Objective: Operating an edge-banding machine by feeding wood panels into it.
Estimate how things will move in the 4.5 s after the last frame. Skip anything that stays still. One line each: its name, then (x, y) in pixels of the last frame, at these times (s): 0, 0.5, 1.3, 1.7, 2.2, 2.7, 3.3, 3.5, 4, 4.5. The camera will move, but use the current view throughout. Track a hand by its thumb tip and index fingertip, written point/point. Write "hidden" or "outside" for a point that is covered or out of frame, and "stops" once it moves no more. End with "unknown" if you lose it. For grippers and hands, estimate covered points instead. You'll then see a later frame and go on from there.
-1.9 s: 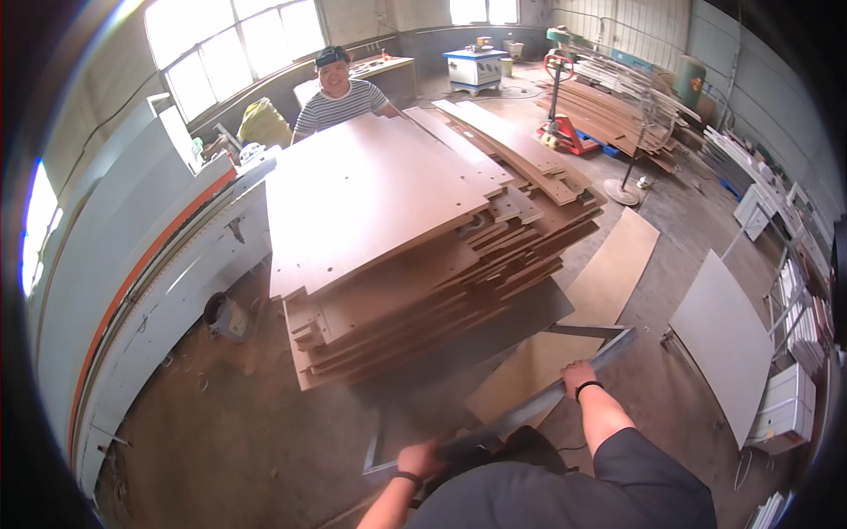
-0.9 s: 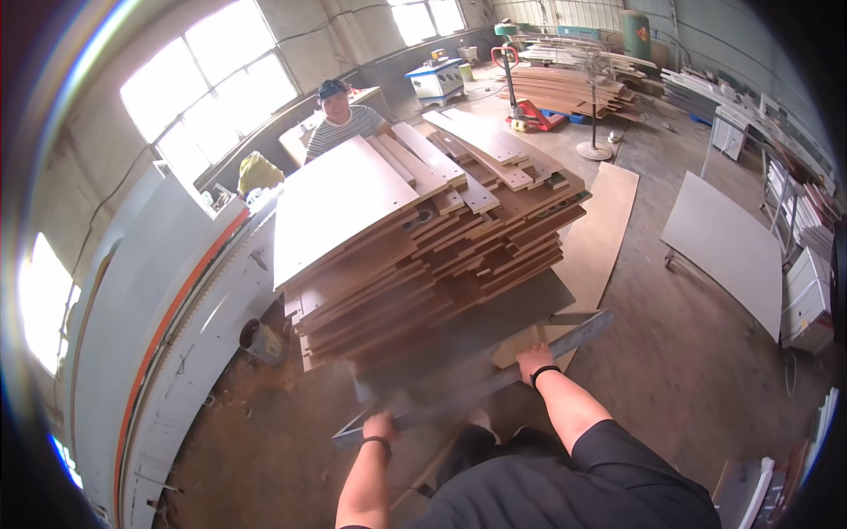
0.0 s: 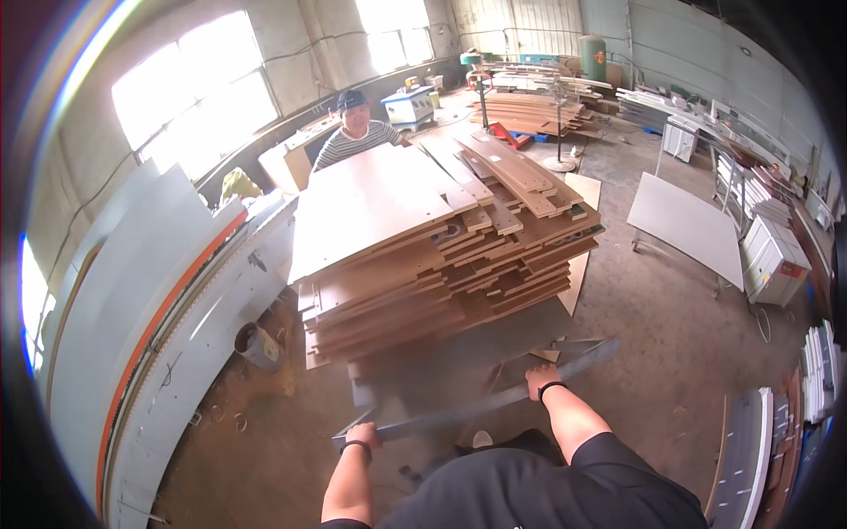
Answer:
metal cart stacked with brown wood panels: (447, 284) (438, 273) (406, 262) (398, 276) (406, 299) (365, 323) (357, 349) (335, 355) (284, 321) (244, 320)
left hand: (379, 443)/(375, 430) (355, 431)/(352, 416) (338, 429)/(335, 415) (305, 429)/(305, 415) (302, 432)/(305, 419) (284, 438)/(286, 429) (259, 426)/(265, 411) (243, 427)/(249, 412) (204, 408)/(209, 395) (187, 390)/(195, 380)
right hand: (536, 385)/(533, 374) (510, 394)/(510, 384) (496, 417)/(503, 402) (452, 442)/(459, 427) (437, 459)/(445, 447) (385, 493)/(395, 478) (331, 485)/(339, 482) (307, 492)/(313, 487) (247, 476)/(250, 475) (221, 468)/(228, 469)

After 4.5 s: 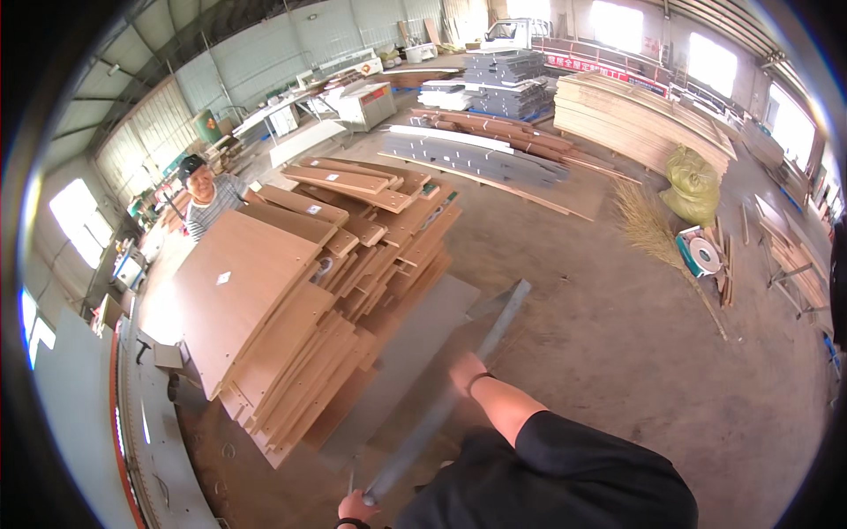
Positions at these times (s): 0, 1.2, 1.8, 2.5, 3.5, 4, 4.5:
metal cart stacked with brown wood panels: (331, 317) (372, 399) (417, 503) outside hidden hidden hidden
left hand: (379, 505)/(363, 495) outside outside outside unknown
right hand: (462, 382)/(460, 375) (511, 493)/(510, 488) outside outside unknown

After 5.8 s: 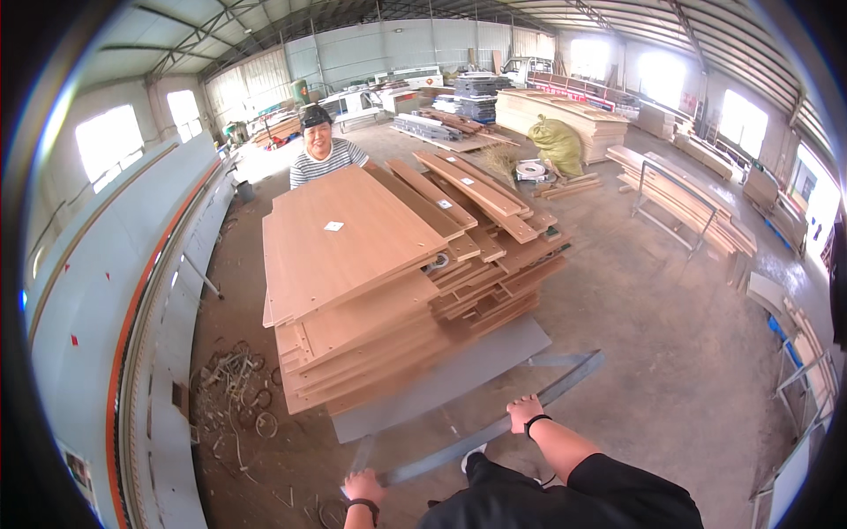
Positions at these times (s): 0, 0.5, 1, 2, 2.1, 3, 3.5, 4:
metal cart stacked with brown wood panels: (421, 304) (432, 349) (456, 409) (533, 528) outside outside outside outside
left hand: (382, 487)/(366, 476) outside outside outside outside outside unknown
right hand: (510, 421)/(508, 409) (541, 478)/(537, 461) outside/(546, 514) outside outside outside outside unknown

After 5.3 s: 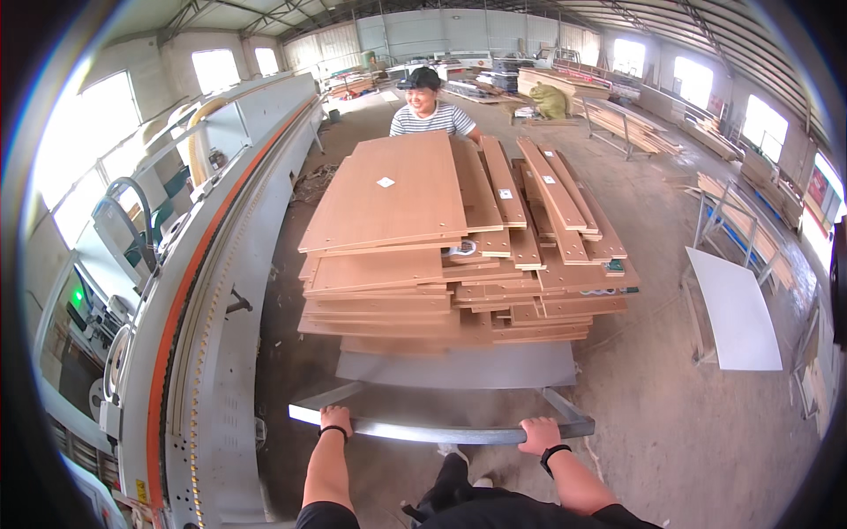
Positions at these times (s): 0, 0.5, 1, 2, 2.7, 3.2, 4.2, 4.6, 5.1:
metal cart stacked with brown wood panels: (453, 278) (460, 270) (473, 281) (467, 289) (465, 313) (488, 327) (507, 325) (518, 336) (541, 327)
left hand: (342, 425)/(342, 414) (341, 416)/(341, 404) (344, 428)/(342, 411) (372, 464)/(367, 455) (418, 504)/(412, 497) outside outside outside (617, 502)/(623, 500)
right hand: (520, 443)/(520, 428) (549, 432)/(552, 423) (551, 432)/(554, 421) (584, 440)/(585, 428) (612, 441)/(612, 429) (640, 445)/(638, 433) (665, 396)/(665, 396) (680, 384)/(676, 379) (681, 341)/(675, 338)

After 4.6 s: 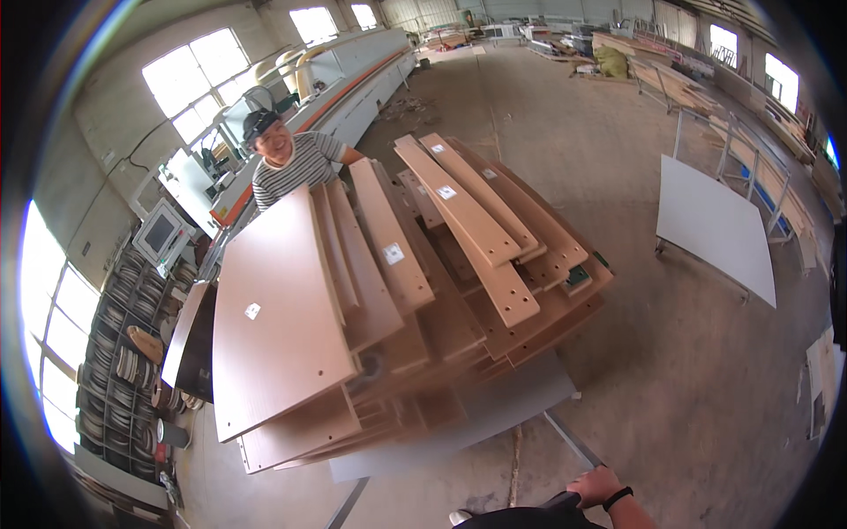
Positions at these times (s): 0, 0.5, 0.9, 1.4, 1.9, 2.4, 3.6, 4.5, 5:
metal cart stacked with brown wood panels: (410, 337) (424, 338) (431, 336) (409, 337) (427, 327) (446, 340) (413, 422) (439, 336) (439, 336)
left hand: outside outside outside outside (563, 514)/(552, 510) (590, 474)/(581, 470) outside outside outside
right hand: (578, 501)/(578, 491) (625, 447)/(620, 439) (649, 411)/(643, 402) (654, 371)/(645, 364) (640, 326)/(632, 321) (636, 352)/(617, 344) (567, 516)/(570, 499) (357, 527)/(366, 522) (305, 495)/(312, 494)

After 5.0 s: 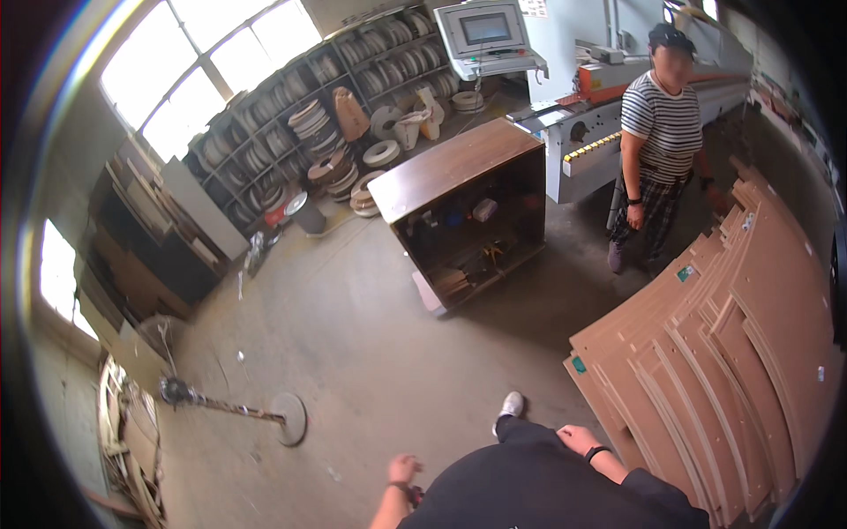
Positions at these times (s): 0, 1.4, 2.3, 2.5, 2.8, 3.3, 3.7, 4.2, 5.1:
left hand: (415, 456)/(419, 453) (547, 242)/(551, 242) (603, 168)/(604, 171) (612, 172)/(612, 174) (616, 165)/(616, 168) (615, 161)/(615, 165) (610, 161)/(610, 164) (614, 161)/(614, 165) (614, 186)/(612, 189)
right hand: (560, 430)/(560, 431) (597, 337)/(590, 340) (624, 320)/(621, 326) (628, 310)/(627, 315) (645, 284)/(640, 290) (673, 268)/(671, 276) (682, 271)/(678, 280) (661, 263)/(662, 272) (670, 275)/(669, 282)

